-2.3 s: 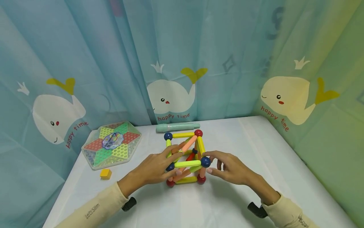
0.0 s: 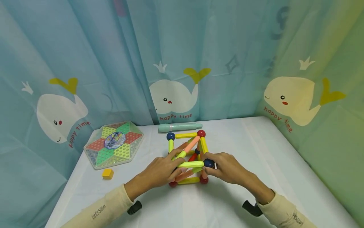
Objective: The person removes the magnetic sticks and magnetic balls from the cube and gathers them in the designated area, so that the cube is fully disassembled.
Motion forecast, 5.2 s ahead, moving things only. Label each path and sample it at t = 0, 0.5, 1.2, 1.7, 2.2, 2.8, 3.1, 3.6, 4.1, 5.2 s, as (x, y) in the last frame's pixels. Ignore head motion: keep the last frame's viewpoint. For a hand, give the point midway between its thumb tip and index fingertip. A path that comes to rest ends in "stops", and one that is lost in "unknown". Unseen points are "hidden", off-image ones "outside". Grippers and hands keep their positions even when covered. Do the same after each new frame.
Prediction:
blue magnetic ball: (209, 164) (209, 164) (210, 163) (210, 163) (215, 163) (223, 155) (232, 146) (233, 139) (229, 142) (222, 141)
short lime magnetic stick: (197, 170) (198, 169) (198, 168) (199, 168) (202, 166) (212, 160) (222, 154) (235, 153) hidden hidden
right hand: (209, 166) (209, 166) (210, 166) (212, 166) (216, 166) (226, 157) (234, 146) (234, 139) (230, 143) (226, 142)

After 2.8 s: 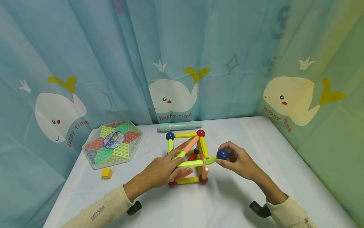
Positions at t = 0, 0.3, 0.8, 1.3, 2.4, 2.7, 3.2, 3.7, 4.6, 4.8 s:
blue magnetic ball: (222, 155) (231, 146) (232, 139) (228, 142) (221, 140) stops
short lime magnetic stick: (211, 160) (221, 154) (235, 153) hidden hidden hidden hidden (237, 147) (221, 159) (222, 158)
right hand: (225, 157) (234, 146) (234, 139) (230, 143) (226, 141) (225, 141) (230, 136) (241, 144) (229, 159) (227, 158)

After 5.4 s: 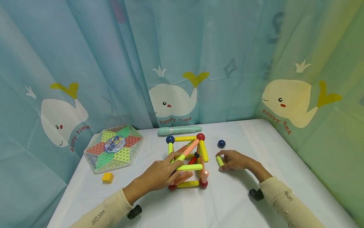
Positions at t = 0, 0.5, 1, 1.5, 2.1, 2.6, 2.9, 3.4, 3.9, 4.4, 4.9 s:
long orange magnetic stick: (205, 177) (205, 177) (205, 177) (205, 177) (205, 177) (205, 177) (205, 177) (206, 175) (203, 174) (196, 172) (199, 172)
magnetic stick and ball cube: (187, 161) (186, 161) (186, 162) (187, 162) (187, 162) (186, 162) (186, 162) (186, 162) (184, 161) (176, 161) (176, 161)
left hand: (190, 170) (191, 170) (191, 170) (191, 170) (191, 169) (190, 170) (191, 170) (190, 170) (189, 169) (180, 170) (179, 169)
right hand: (225, 163) (224, 163) (224, 163) (224, 164) (225, 160) (218, 171) (211, 182) (211, 181) (209, 181) (201, 178) (204, 179)

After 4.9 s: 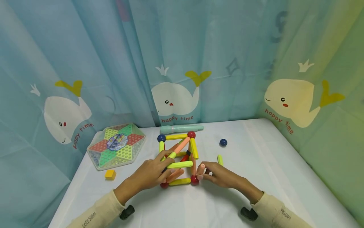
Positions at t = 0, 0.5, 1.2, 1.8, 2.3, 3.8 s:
long orange magnetic stick: (201, 170) (212, 172) (215, 189) (214, 190) (212, 191) (211, 192)
right hand: (205, 177) (216, 170) (217, 185) (219, 191) (217, 192) (213, 152)

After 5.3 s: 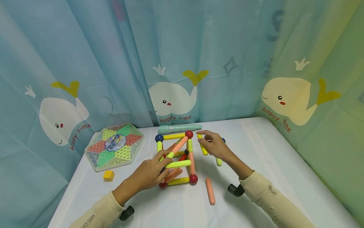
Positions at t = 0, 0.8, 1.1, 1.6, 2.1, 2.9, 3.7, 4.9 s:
long yellow magnetic stick: (203, 145) (220, 180) (220, 186) (217, 186) (216, 188) (214, 189) stops
right hand: (204, 137) (222, 172) (220, 180) (219, 184) (217, 189) (216, 190) (215, 182) (186, 167)

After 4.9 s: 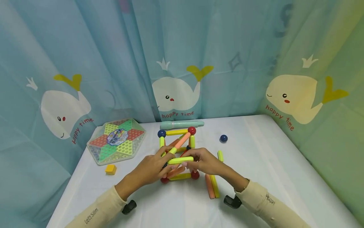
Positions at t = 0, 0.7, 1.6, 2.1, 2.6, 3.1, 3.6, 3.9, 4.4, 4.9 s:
long lime magnetic stick: (181, 160) (214, 159) (227, 179) (223, 182) (223, 185) (224, 188) (218, 187) stops
right hand: (189, 164) (221, 162) (235, 183) (225, 178) (221, 181) (222, 181) (198, 169) (180, 171) (176, 176) (177, 177)

